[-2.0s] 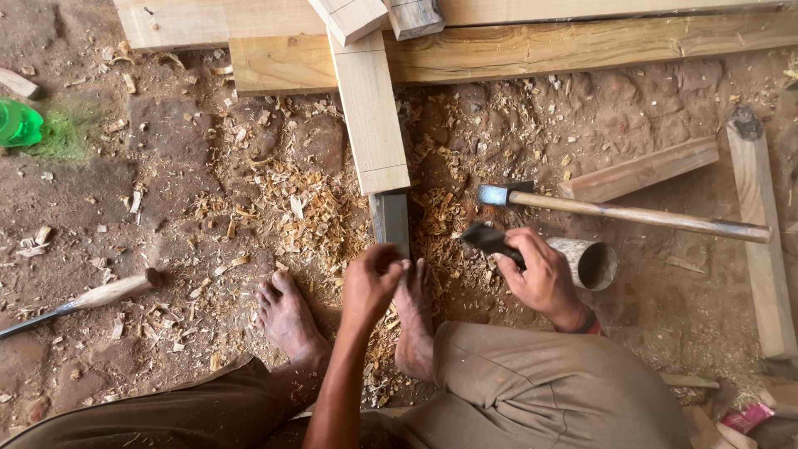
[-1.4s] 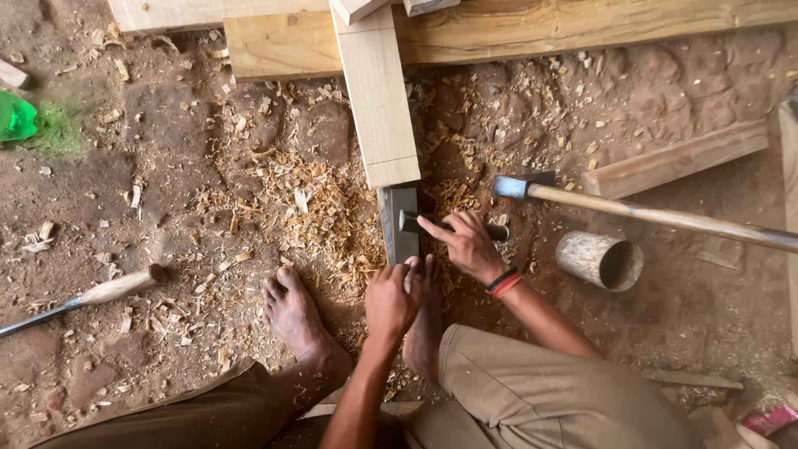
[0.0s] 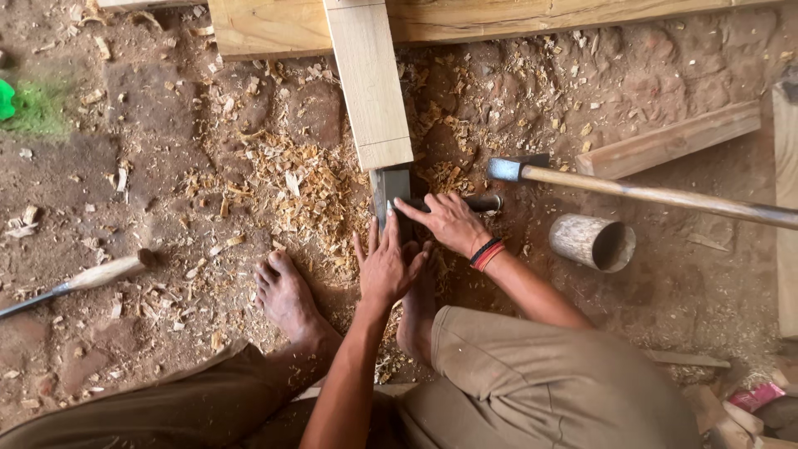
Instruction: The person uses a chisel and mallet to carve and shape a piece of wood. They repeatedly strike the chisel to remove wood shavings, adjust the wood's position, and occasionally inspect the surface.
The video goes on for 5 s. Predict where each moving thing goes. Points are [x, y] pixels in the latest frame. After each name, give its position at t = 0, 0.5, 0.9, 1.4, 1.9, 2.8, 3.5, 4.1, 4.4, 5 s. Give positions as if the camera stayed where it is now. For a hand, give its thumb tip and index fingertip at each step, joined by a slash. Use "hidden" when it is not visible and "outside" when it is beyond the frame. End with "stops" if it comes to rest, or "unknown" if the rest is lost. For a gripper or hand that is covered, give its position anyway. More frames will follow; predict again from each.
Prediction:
wide chisel with dark handle: [449, 205] [446, 245] [461, 271] [478, 274] [483, 243] [516, 256] [528, 266] [294, 232] [247, 209] [316, 221]
grey sharpening stone: [397, 193] [397, 193] [397, 193] [397, 193] [397, 193] [397, 193] [397, 193] [403, 183] [463, 227] [584, 256]
left hand: [424, 252]/[388, 212] [365, 217]/[383, 215] [416, 235]/[413, 226] [424, 245]/[417, 230] [402, 231]/[412, 235] [445, 257]/[443, 241] [424, 247]/[396, 208] [340, 291]/[317, 268] [419, 281]/[424, 252] [442, 285]/[449, 258]
right hand: [438, 210]/[397, 201] [439, 252]/[422, 237] [451, 270]/[433, 263] [470, 275]/[452, 267] [483, 262]/[478, 226] [489, 265]/[482, 241] [540, 243]/[523, 243] [382, 217]/[425, 174] [472, 253]/[481, 215] [590, 271]/[615, 245]

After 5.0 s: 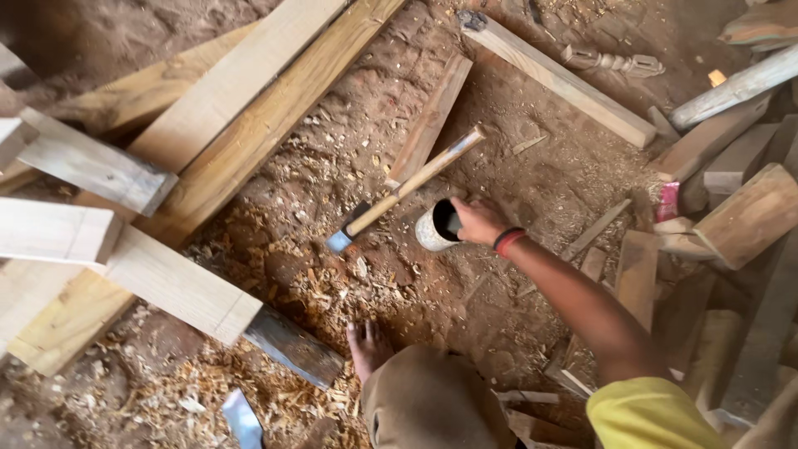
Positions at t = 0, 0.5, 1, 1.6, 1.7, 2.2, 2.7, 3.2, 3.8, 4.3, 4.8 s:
wide chisel with dark handle: [246, 427] [232, 411] hidden hidden hidden outside outside outside [220, 343] [295, 356] [290, 376]
grey sharpening stone: [454, 224] [461, 232] [461, 232] [572, 198] [574, 200] [571, 200] stops
whitish cylindrical cup: [440, 224] [440, 224] [452, 220] [561, 193] [562, 196] [547, 196] [552, 208] stops
narrow chisel with pale wooden handle: outside outside outside outside outside outside outside outside outside outside [161, 445]
left hand: [384, 356]/[372, 331] [390, 347]/[378, 325] [384, 358]/[382, 329] [376, 355]/[375, 328] [375, 357]/[374, 326] [372, 415]/[348, 393] outside outside outside outside [157, 445]/[140, 435]
right hand: [464, 232]/[460, 200] [463, 212]/[469, 206] [477, 216]/[475, 217] [582, 202]/[582, 203] [582, 204]/[582, 207] [559, 192]/[564, 195] [458, 254]/[458, 233] outside [245, 350]/[233, 337] [299, 365]/[290, 354] [296, 369]/[276, 359]

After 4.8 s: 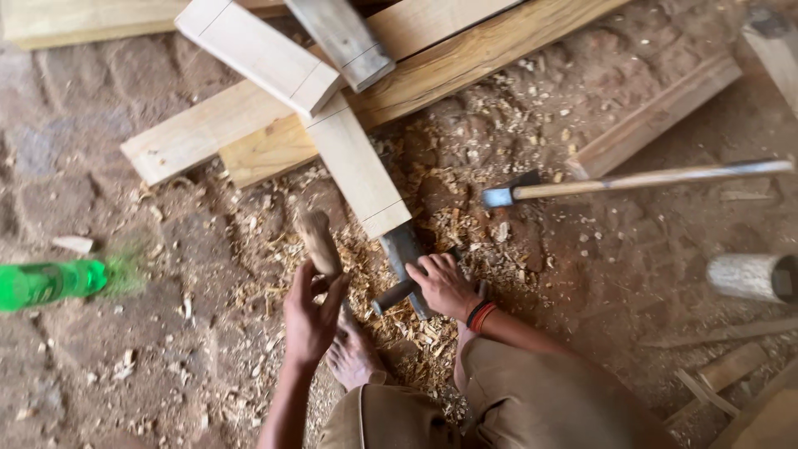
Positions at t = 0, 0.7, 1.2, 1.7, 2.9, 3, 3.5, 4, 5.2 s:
wide chisel with dark handle: [414, 284] [426, 281] [425, 272] [399, 271] hidden hidden [199, 415] [206, 364] [250, 354]
narrow chisel with pale wooden handle: [332, 277] [520, 291] [641, 375] [609, 371] stops
short flat brown wooden block: hidden hidden hidden hidden outside [732, 445] [424, 253] [264, 356] [264, 356]
pale wooden board with pencil lines: [355, 165] [355, 165] [355, 165] [355, 165] [355, 165] [355, 165] [355, 165] [355, 165] [344, 216]
left hand: [339, 276]/[329, 262] [416, 296]/[399, 269] [406, 297]/[401, 274] [495, 335]/[505, 303] [443, 328]/[439, 305] [367, 328]/[357, 309] [225, 418]/[212, 415] [229, 367]/[214, 377] [261, 359]/[237, 366]
right hand: [421, 282]/[410, 265] [525, 309]/[526, 304] [626, 376]/[627, 383] [639, 414]/[681, 412] outside outside/[796, 439] [472, 300]/[462, 273] [299, 334]/[285, 300] [413, 258]/[396, 233]

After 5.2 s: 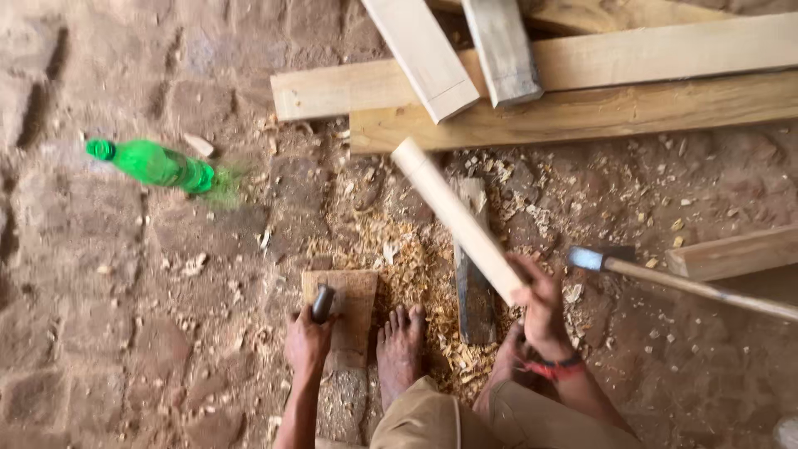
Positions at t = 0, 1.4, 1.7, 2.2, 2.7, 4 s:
wide chisel with dark handle: [322, 306] [372, 321] [359, 318] [299, 333] [301, 334] [362, 316]
pale wooden board with pencil lines: [459, 221] [403, 294] [400, 286] [400, 281] [406, 288] [418, 289]
weathered dark grey timber piece: [473, 264] [466, 234] [453, 228] stops
left hand: [329, 315]/[308, 311] [396, 304]/[394, 294] [370, 310]/[368, 302] [312, 350]/[298, 342] [318, 345]/[311, 340] [394, 315]/[387, 306]
right hand: [515, 289]/[504, 257] [474, 309]/[509, 277] [462, 283]/[450, 252] [459, 280]/[452, 261] [464, 287]/[457, 266] [524, 321]/[530, 333]

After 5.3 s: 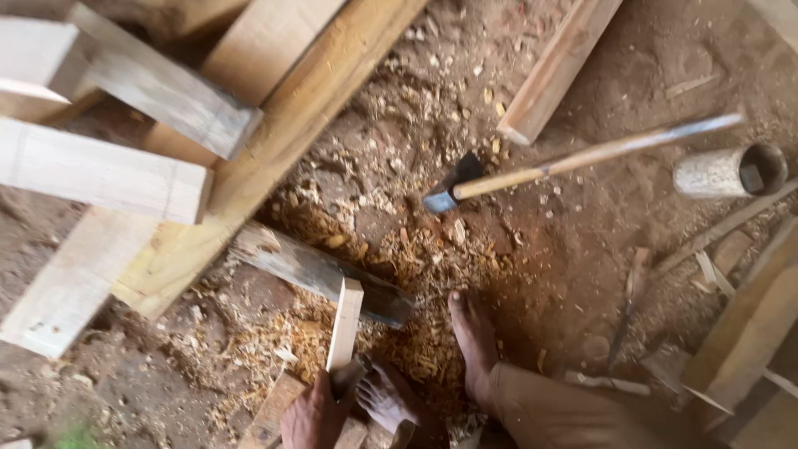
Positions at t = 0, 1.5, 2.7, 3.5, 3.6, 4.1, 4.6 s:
wide chisel with dark handle: [334, 389] [311, 387] [316, 391] [300, 380] [293, 388] [321, 329] [413, 323]
pale wooden board with pencil lines: [343, 337] [349, 337] [348, 343] [338, 341] [342, 324] [381, 340] [381, 340]
steel-headed adze hammer with long wooden handle: [576, 160] [539, 330] outside outside outside outside [733, 395]
left hand: [349, 385]/[327, 383] [328, 357]/[327, 350] [337, 372]/[335, 375] [340, 364]/[335, 366] [334, 367]/[326, 373] [347, 335]/[313, 345] [419, 312]/[405, 309]
right hand: [466, 289]/[456, 299] [525, 321]/[528, 305] outside outside outside [751, 341]/[733, 344] [700, 355]/[682, 358]

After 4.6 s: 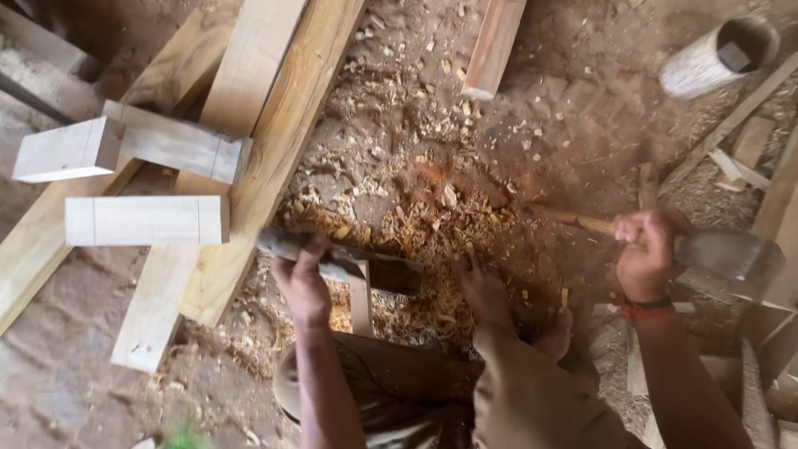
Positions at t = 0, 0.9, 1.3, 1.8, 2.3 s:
wide chisel with dark handle: [318, 249] [307, 269] [317, 286] [335, 283] [344, 289]
steel-headed adze hammer with long wooden handle: [661, 237] [609, 225] [572, 218] [578, 208] [403, 286]
left hand: [317, 240]/[309, 241] [309, 258]/[310, 254] [341, 268]/[344, 270] [358, 274]/[356, 276] [366, 281]/[366, 283]
right hand: [652, 215]/[636, 224] [586, 196]/[586, 195] [518, 205]/[517, 205] [493, 240]/[499, 244] [401, 309]/[387, 288]

